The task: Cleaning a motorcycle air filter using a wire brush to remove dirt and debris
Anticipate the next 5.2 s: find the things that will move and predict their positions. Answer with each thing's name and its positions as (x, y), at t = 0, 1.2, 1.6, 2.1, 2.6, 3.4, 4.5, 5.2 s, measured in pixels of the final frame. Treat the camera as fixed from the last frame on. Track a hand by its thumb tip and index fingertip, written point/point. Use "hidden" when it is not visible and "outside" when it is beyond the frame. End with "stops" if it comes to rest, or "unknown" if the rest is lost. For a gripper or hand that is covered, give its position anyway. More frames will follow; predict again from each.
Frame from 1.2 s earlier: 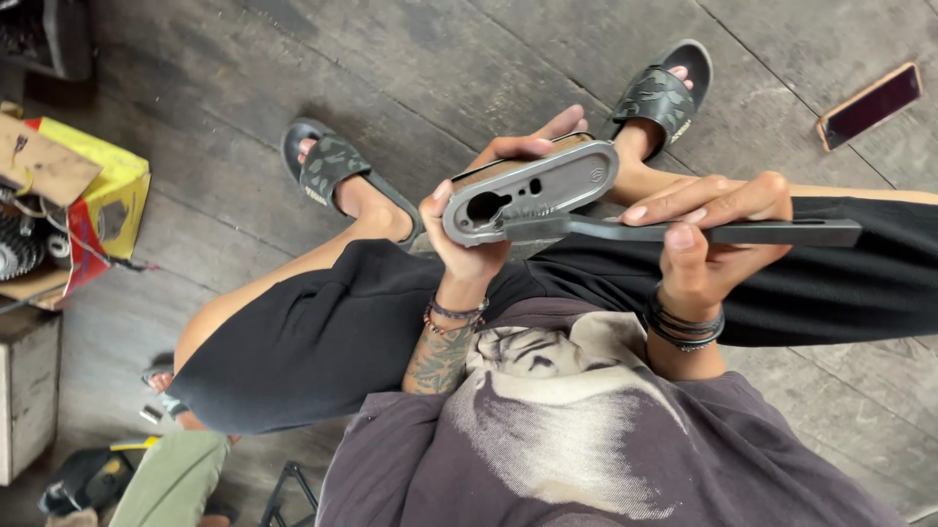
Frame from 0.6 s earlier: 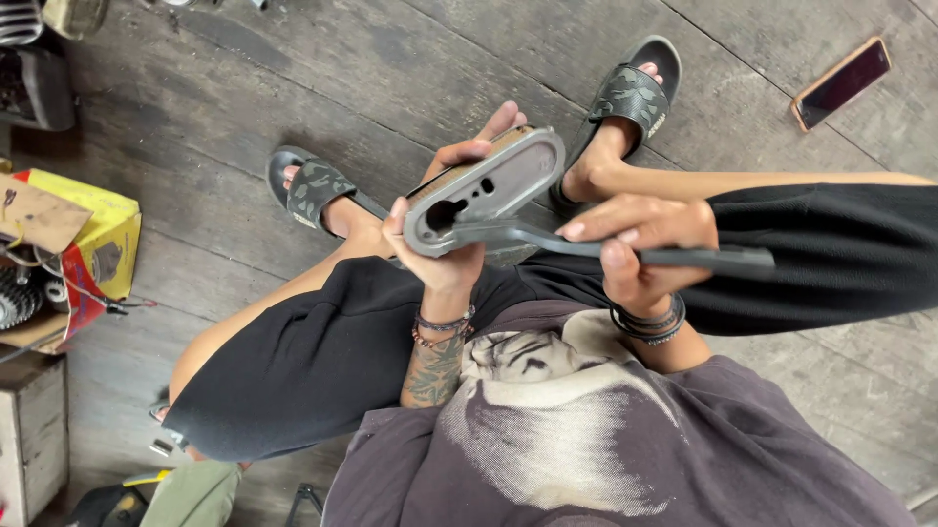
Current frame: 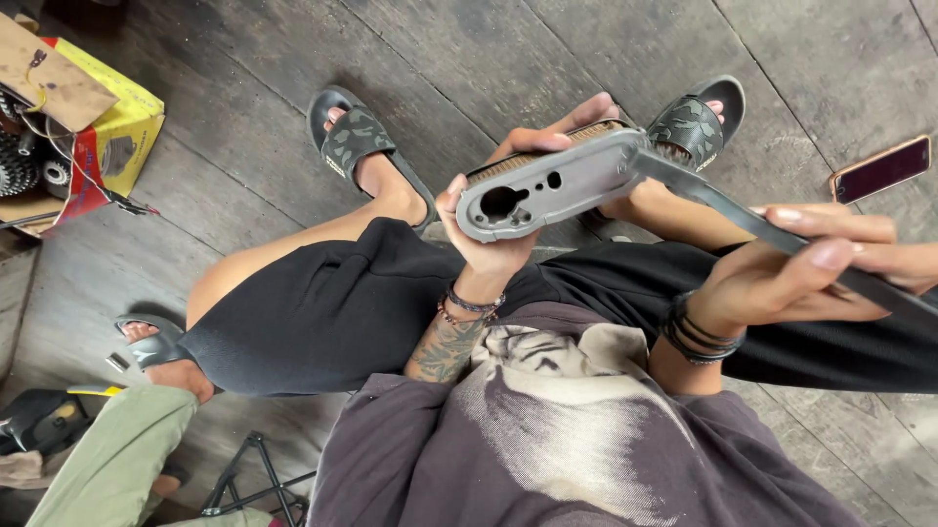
oval gray air filter: (551, 181) (585, 186) (586, 185) (564, 174) (561, 168) (587, 211) (563, 219) (572, 232)
dark gray wire brush: (781, 239) (690, 246) (681, 257) (694, 253) (796, 218) (722, 213) (712, 238) (727, 230)
left hand: (460, 178)/(570, 154) (482, 204)/(599, 121) (482, 203)/(596, 113) (462, 185)/(569, 126) (469, 172)/(568, 122) (482, 183)/(616, 135) (530, 149)/(600, 194) (545, 162)/(589, 168)
right hand: (833, 250)/(850, 250) (733, 249)/(726, 244) (713, 247)/(722, 245) (753, 245)/(782, 237) (842, 218)/(866, 205) (782, 204)/(784, 188) (733, 216)/(735, 214) (775, 213)/(771, 213)

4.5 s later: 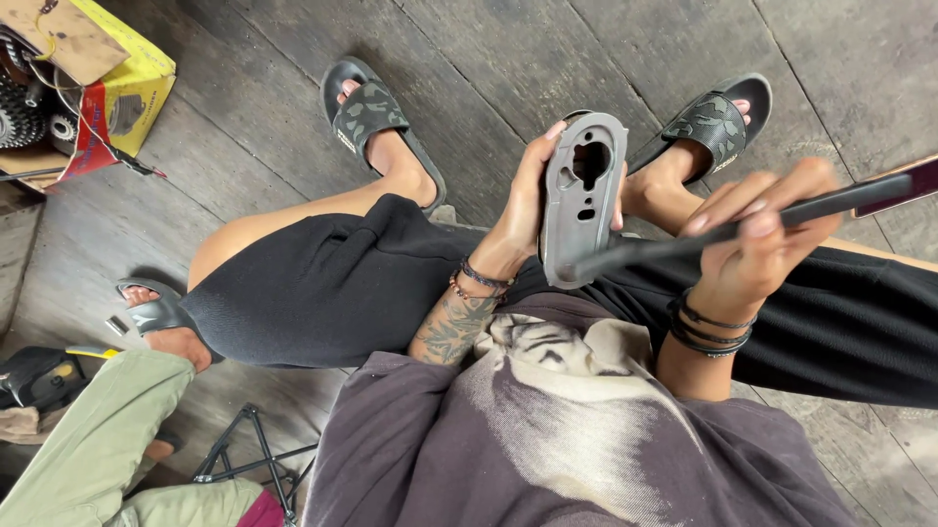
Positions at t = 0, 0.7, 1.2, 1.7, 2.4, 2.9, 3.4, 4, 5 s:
oval gray air filter: (582, 202) (589, 217) (595, 221) (602, 228) (605, 228) (599, 234) (605, 237) (610, 242) (607, 230)
dark gray wire brush: (740, 230) (759, 221) (761, 239) (758, 242) (760, 263) (752, 289) (755, 286) (776, 266) (775, 260)
left hand: (553, 126)/(622, 178) (567, 142)/(613, 152) (566, 148)/(599, 167) (586, 149)/(611, 178) (581, 151)/(621, 155) (578, 153)/(616, 188) (583, 160)/(607, 198) (599, 180)/(605, 197) (589, 158)/(638, 167)
right hand: (766, 207)/(766, 207) (816, 204)/(807, 206) (824, 226)/(817, 235) (849, 265)/(856, 218) (740, 250)/(762, 240) (714, 285)/(739, 292) (748, 289)/(744, 291) (715, 245)/(722, 242) (705, 241)/(685, 232)

